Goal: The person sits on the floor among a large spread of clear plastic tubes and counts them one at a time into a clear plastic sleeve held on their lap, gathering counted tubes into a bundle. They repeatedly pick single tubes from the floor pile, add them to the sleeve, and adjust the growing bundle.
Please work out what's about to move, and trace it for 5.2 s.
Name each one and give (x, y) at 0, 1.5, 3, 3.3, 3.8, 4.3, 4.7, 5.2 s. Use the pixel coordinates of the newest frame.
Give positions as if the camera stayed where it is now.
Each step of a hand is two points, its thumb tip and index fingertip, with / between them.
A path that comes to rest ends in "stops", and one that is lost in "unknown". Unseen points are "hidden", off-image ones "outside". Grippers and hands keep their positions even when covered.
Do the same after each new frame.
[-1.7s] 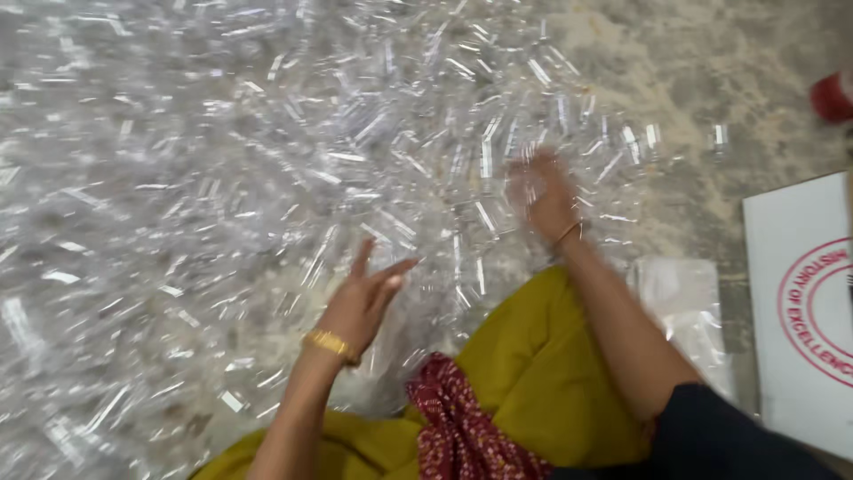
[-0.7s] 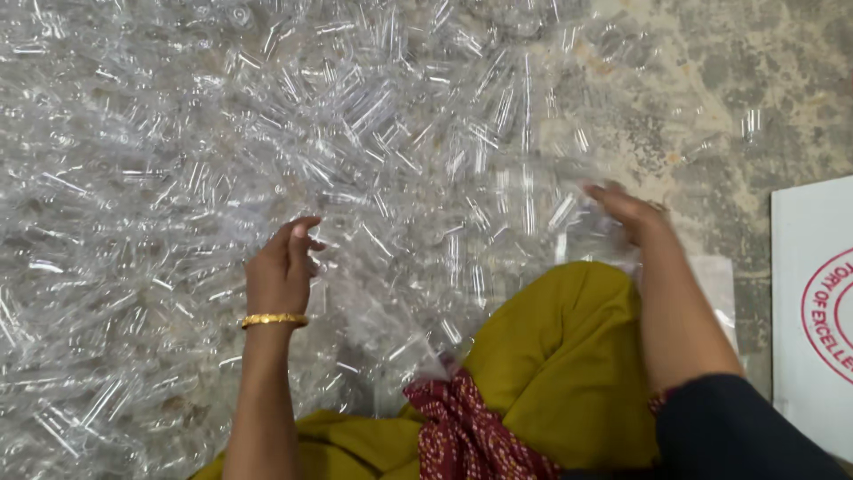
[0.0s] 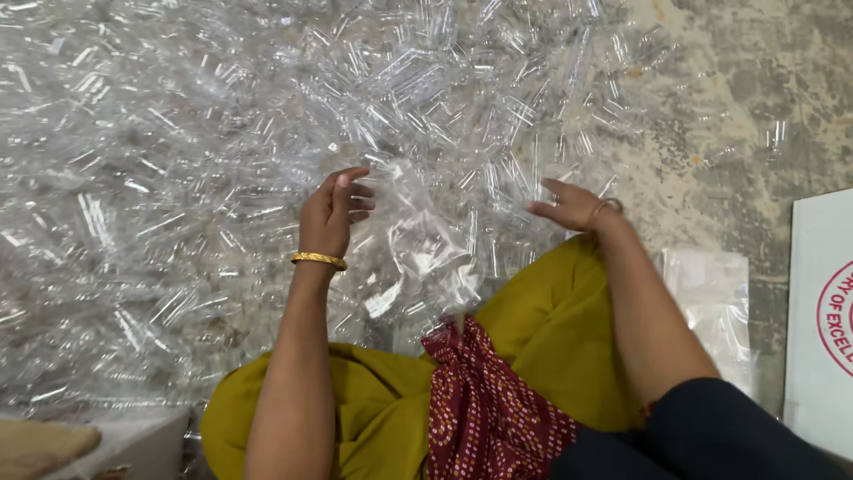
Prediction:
clear plastic sleeve: (416, 247) (445, 269) (403, 199) (396, 215) (417, 246) (508, 282) (590, 345) (553, 387)
left hand: (344, 174)/(365, 171) (454, 260)/(471, 230) (426, 256)/(429, 246) (364, 242)/(395, 202) (388, 260)/(400, 198) (569, 368)/(637, 301) (457, 126)/(382, 65) (353, 176)/(341, 184)
right hand: (527, 207)/(543, 179) (467, 252)/(457, 238) (442, 244)/(456, 252) (470, 246)/(481, 235) (481, 259)/(479, 239) (406, 197)/(406, 153) (390, 193)/(393, 179) (380, 307)/(345, 265)

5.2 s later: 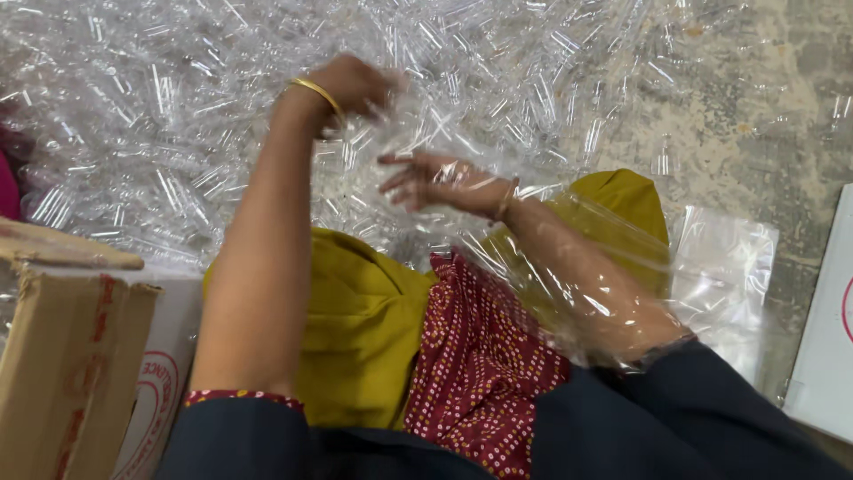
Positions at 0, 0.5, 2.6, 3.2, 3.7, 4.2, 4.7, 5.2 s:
clear plastic sleeve: (553, 253) (500, 277) (477, 244) stops
stacked bundle of clear plastic tubes: hidden hidden (429, 158) (423, 160) (450, 140) (427, 143) (386, 119) (334, 124)
left hand: (400, 88)/(387, 97) (394, 42)/(371, 13) (407, 126)/(436, 121) (409, 124)/(429, 115) (435, 133)/(431, 125) (439, 133)/(405, 126) (395, 134)/(369, 94) (336, 130)/(311, 98)
right hand: (405, 199)/(380, 165) (412, 274)/(398, 262) unknown

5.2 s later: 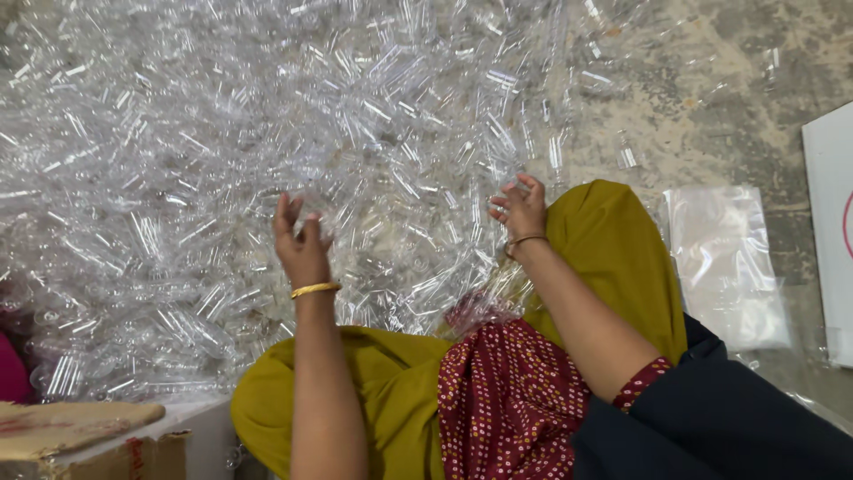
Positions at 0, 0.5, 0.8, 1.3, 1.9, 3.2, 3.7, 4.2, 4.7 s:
stacked bundle of clear plastic tubes: (309, 211) (305, 196) (334, 176) (338, 177) (338, 223) (390, 209) (419, 213) (352, 189) (403, 199)
left hand: (313, 217)/(282, 194) (296, 196)/(275, 176) (325, 165)/(310, 145) (349, 182)/(321, 156) (352, 231)/(323, 201) (401, 225)/(378, 193) (430, 235)/(417, 202) (367, 205)/(339, 184) (411, 218)/(398, 203)
right hand: (508, 183)/(520, 173) (492, 171)/(508, 154) (501, 172)/(525, 157) (486, 213)/(494, 195) (475, 222)/(481, 199) (466, 219)/(460, 197) (416, 202)/(421, 203) (495, 216)/(494, 176) (509, 198)/(504, 167)

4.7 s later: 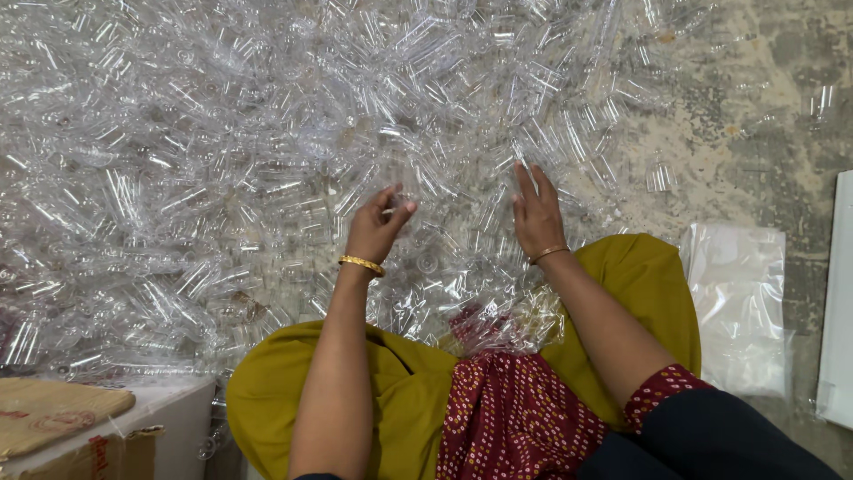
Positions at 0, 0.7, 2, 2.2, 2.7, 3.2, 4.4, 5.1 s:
stacked bundle of clear plastic tubes: (407, 184) (447, 199) (451, 188) (436, 195) (429, 187) (462, 174) (434, 193) (431, 196)
left hand: (413, 207)/(400, 186) (436, 233)/(426, 200) (410, 235)/(401, 200) (412, 239)/(408, 196) (381, 235)/(384, 194) (434, 241)/(426, 198) (419, 190)/(409, 167) (408, 185)/(421, 160)
right hand: (517, 198)/(517, 164) (498, 160)/(506, 146) (499, 174)/(509, 154) (481, 173)/(469, 165) (483, 199)/(496, 169) (500, 193)/(508, 152) (450, 291)/(469, 246) (448, 291)/(466, 247)

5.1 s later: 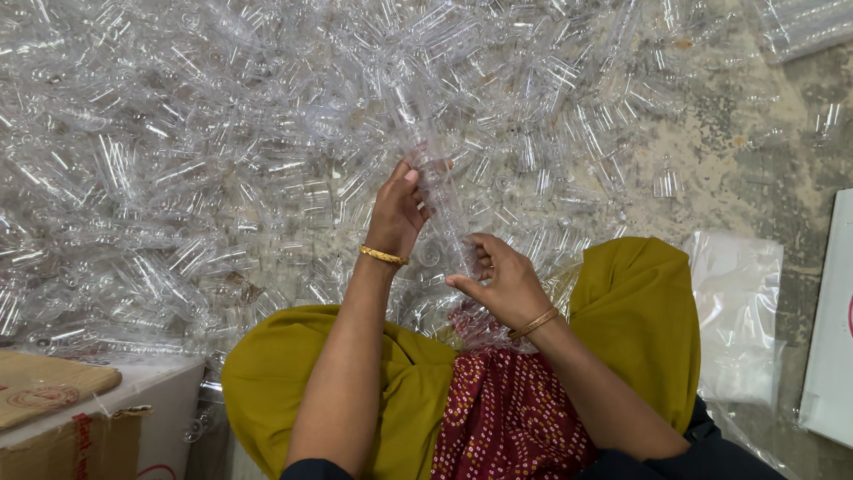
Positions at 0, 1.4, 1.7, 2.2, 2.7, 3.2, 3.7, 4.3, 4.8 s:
stacked bundle of clear plastic tubes: (437, 187) (444, 186) (431, 193) (440, 201) (459, 221) (509, 107) (509, 122) (499, 121) (546, 104)
left hand: (415, 174)/(428, 149) (426, 181)/(436, 154) (383, 156)/(400, 148) (395, 154)/(397, 142) (372, 154)/(365, 145) (459, 229)/(460, 197) (447, 216)/(454, 206) (446, 230)/(450, 231) (524, 246)/(516, 233)
right hand: (449, 284)/(469, 241) (455, 277)/(477, 231) (462, 275)/(481, 228) (471, 279)/(489, 232) (491, 268)/(505, 227) (468, 203)/(478, 169) (466, 227)/(500, 167) (468, 229)/(490, 164) (541, 214)/(565, 143)

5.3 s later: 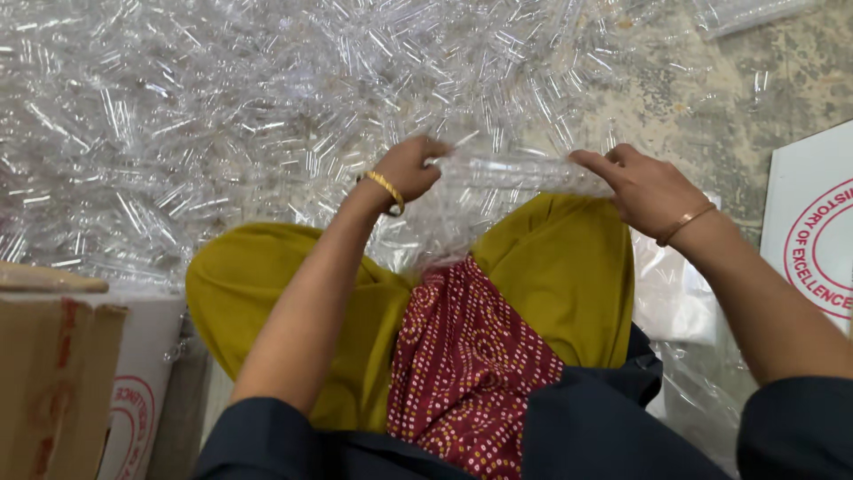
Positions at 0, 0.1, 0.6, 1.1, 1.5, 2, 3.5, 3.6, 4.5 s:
clear plastic sleeve: (460, 207) (461, 205) (571, 259) (534, 280) stops
stacked bundle of clear plastic tubes: (520, 173) (514, 181) (458, 265) (457, 302) stops
clear plastic tube: hidden hidden hidden hidden hidden hidden (329, 160) (367, 172) (409, 159)
left hand: (437, 170)/(453, 150) (454, 163)/(471, 135) (740, 263)/(788, 235) (736, 360)/(828, 264) (680, 365)/(727, 327) (693, 388)/(750, 359) (351, 161)/(340, 123) (375, 183)/(372, 153) (394, 151)/(392, 139)
right hand: (614, 192)/(572, 152) (617, 185)/(568, 153) (576, 264)/(538, 244) (711, 420)/(672, 387) (630, 345)/(625, 310) (618, 319)/(616, 289) (710, 66)/(723, 24) (472, 150)/(470, 132) (427, 201)/(430, 183)

